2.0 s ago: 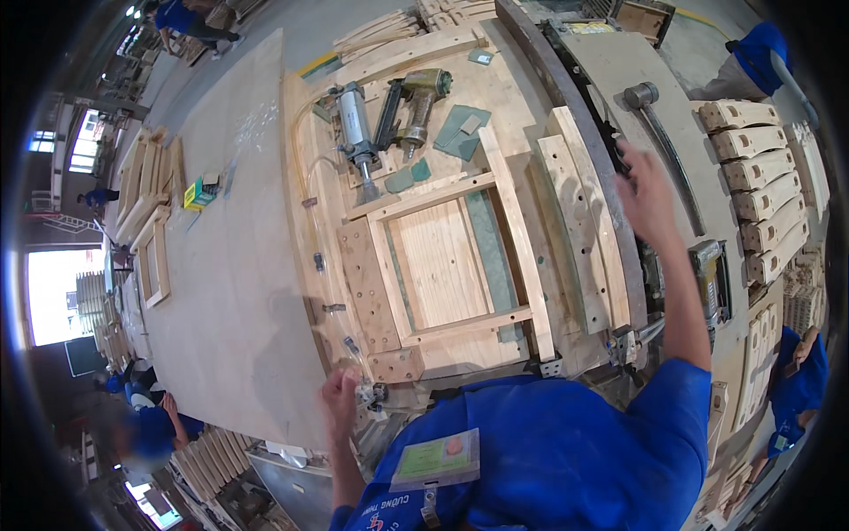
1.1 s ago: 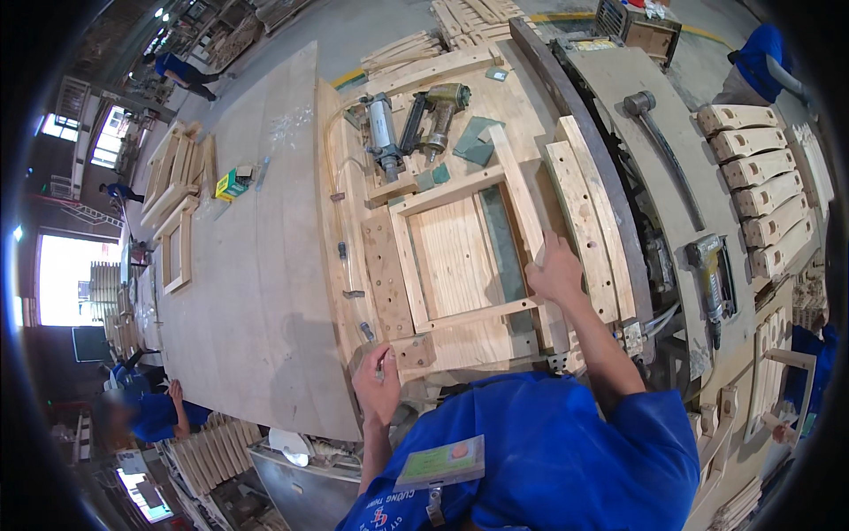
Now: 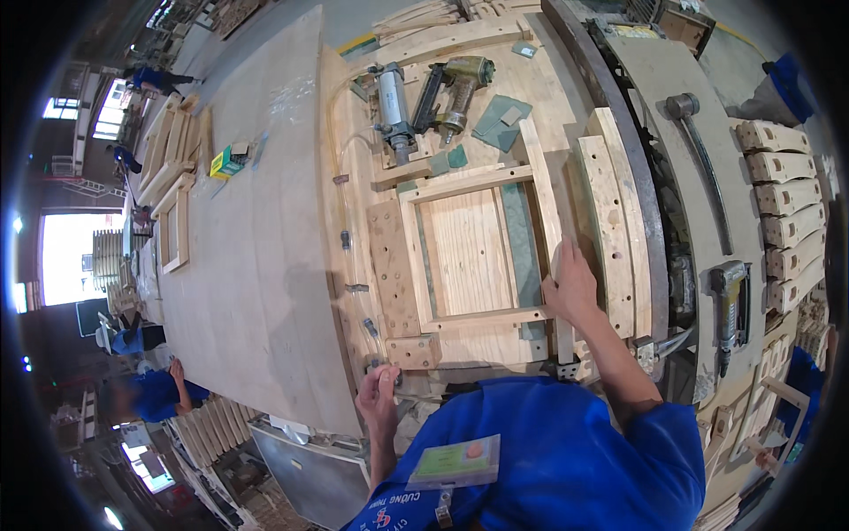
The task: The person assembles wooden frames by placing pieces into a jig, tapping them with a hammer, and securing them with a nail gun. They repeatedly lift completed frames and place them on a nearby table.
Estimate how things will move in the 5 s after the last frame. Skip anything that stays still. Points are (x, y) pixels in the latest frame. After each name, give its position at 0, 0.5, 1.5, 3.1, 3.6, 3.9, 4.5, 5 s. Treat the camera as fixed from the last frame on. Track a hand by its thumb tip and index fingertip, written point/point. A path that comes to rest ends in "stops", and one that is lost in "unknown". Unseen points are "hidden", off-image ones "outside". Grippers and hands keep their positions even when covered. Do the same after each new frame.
wooden frame: (486, 248) (468, 267) (606, 156) (686, 498) stops
left hand: (385, 373)/(389, 367) (378, 374)/(382, 373) (392, 341)/(389, 328) (225, 327)/(207, 320) (288, 302)/(269, 290) (434, 321)/(429, 303) (607, 493)/(636, 484) (605, 519)/outside
right hand: (551, 277)/(568, 235) (546, 295)/(564, 247) (570, 280)/(549, 250) (479, 416)/(480, 398) (685, 503)/(698, 497) (696, 489)/(708, 484) outside (558, 493)/(563, 495)

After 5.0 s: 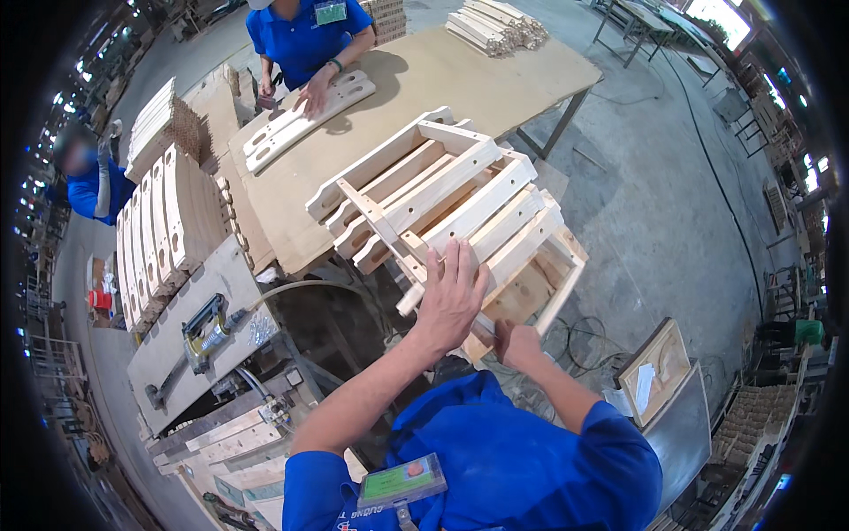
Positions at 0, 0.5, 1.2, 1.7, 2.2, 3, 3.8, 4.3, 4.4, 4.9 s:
wooden frame: (409, 179) (409, 179) (409, 179) (387, 169) (394, 195) (433, 226) hidden hidden hidden hidden
wooden frame: (528, 285) (584, 357) (600, 321) (563, 262) (609, 203) (505, 148) (220, 516) (259, 505) (263, 512) (284, 495)
left hand: (469, 303)/(482, 264) (489, 313)/(492, 283) (398, 246)/(394, 247) (376, 195)/(382, 202) (405, 241)/(407, 245) (455, 292)/(412, 282) outside/(212, 529) outside (282, 514)/(266, 522) (315, 497)/(307, 499)
right hand: (495, 340)/(499, 329) (570, 420)/(579, 414) (584, 362)/(585, 365) (545, 323)/(551, 324) (587, 264)/(594, 257) (501, 257)/(514, 248) (194, 425)/(146, 418) (224, 476)/(203, 469) (237, 470)/(217, 456) (266, 466)/(250, 447)

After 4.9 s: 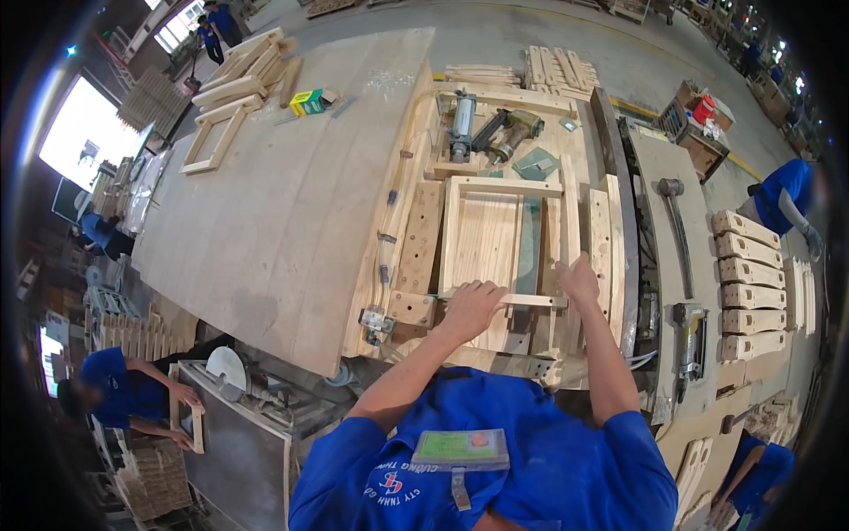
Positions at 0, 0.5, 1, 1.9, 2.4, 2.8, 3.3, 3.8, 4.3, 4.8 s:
wooden frame: (511, 244) (501, 242) (499, 247) (506, 250) (498, 254) (493, 250) (495, 249) (501, 250) (511, 251) (508, 254)
long-handled mallet: (681, 226) (681, 226) (681, 226) (681, 226) (681, 226) (678, 219) (668, 222) (567, 337) (586, 219) (562, 226)
left hand: (503, 306)/(505, 291) (488, 298)/(490, 285) (466, 309)/(471, 294) (503, 278)/(497, 278) (500, 280)/(493, 279) (501, 282)/(492, 282) (501, 279)/(493, 279) (511, 283)/(501, 288) (521, 285)/(510, 288) (518, 281)/(509, 283)
right hand: (556, 265)/(578, 259) (546, 262)/(569, 260) (485, 318)/(493, 294) (625, 354)/(650, 340) (656, 244)/(671, 234) (675, 226)/(684, 225) (670, 236)/(656, 245) (551, 363)/(554, 368) (584, 225)/(582, 233) (566, 215)/(572, 230)

